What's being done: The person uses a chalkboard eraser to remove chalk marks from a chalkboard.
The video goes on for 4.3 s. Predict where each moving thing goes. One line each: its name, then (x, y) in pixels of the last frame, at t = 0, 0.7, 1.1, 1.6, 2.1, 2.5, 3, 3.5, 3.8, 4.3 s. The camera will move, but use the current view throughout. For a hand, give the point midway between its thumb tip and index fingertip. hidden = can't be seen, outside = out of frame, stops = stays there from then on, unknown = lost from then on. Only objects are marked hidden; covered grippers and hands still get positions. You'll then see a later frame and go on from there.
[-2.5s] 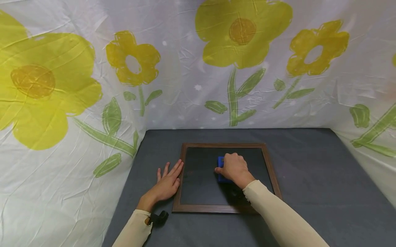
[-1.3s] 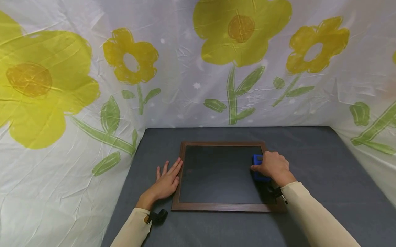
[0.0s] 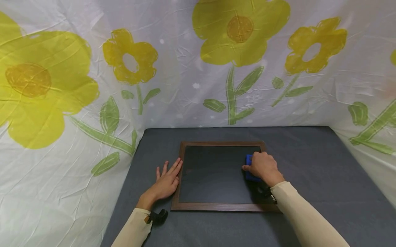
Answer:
blue chalkboard eraser: (252, 167) (230, 168) (215, 169) (204, 170) (194, 171) (193, 171) (193, 171) (194, 171) (196, 171) (204, 171)
right hand: (246, 165) (222, 164) (208, 166) (196, 167) (186, 168) (185, 168) (185, 169) (186, 168) (189, 168) (198, 169)

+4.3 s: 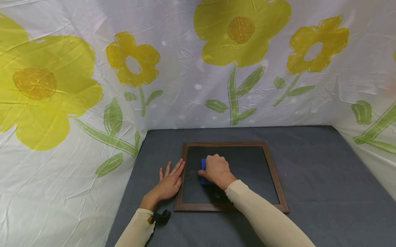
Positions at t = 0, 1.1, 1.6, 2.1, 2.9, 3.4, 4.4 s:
blue chalkboard eraser: (207, 172) (235, 170) (249, 169) (262, 169) (263, 170) (260, 169) (231, 170)
right hand: (200, 169) (229, 166) (243, 166) (256, 166) (257, 166) (253, 167) (224, 166)

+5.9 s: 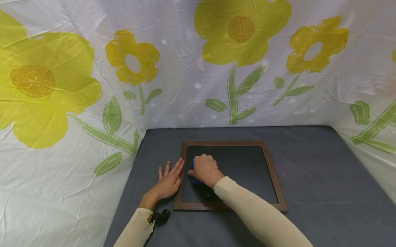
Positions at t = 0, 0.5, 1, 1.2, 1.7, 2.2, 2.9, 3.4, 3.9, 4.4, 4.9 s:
blue chalkboard eraser: (198, 172) (194, 172) (192, 172) (192, 172) (194, 172) (200, 172) (213, 171) (224, 170) (234, 170) (245, 170) (255, 170)
right hand: (190, 170) (185, 170) (185, 170) (185, 170) (186, 169) (193, 169) (206, 167) (217, 167) (228, 166) (239, 166) (249, 167)

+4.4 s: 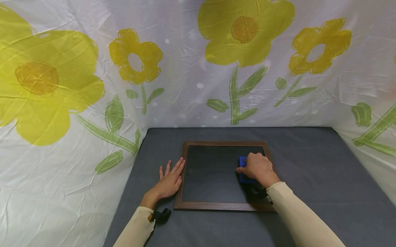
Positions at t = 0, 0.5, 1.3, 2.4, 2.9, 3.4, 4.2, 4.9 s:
blue chalkboard eraser: (246, 170) (255, 170) (264, 171) (262, 171) (247, 170) (231, 170) (217, 170) (206, 169)
right hand: (240, 166) (250, 168) (259, 167) (254, 168) (240, 167) (224, 167) (209, 168) (198, 168)

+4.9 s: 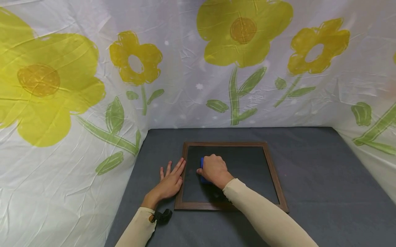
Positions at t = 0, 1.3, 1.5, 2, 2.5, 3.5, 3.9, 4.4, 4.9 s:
blue chalkboard eraser: (207, 169) (191, 171) (191, 171) (192, 172) (199, 172) (223, 170) (233, 170) (247, 169) (258, 170)
right hand: (198, 168) (183, 169) (183, 169) (185, 169) (193, 169) (217, 166) (227, 167) (242, 166) (253, 166)

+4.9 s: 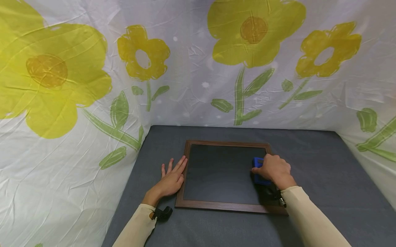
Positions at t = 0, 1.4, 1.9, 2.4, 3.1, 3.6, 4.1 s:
blue chalkboard eraser: (260, 171) (264, 171) (252, 170) (237, 170) (223, 170) (213, 169) (203, 168)
right hand: (256, 167) (258, 168) (246, 168) (230, 167) (216, 167) (207, 166) (198, 166)

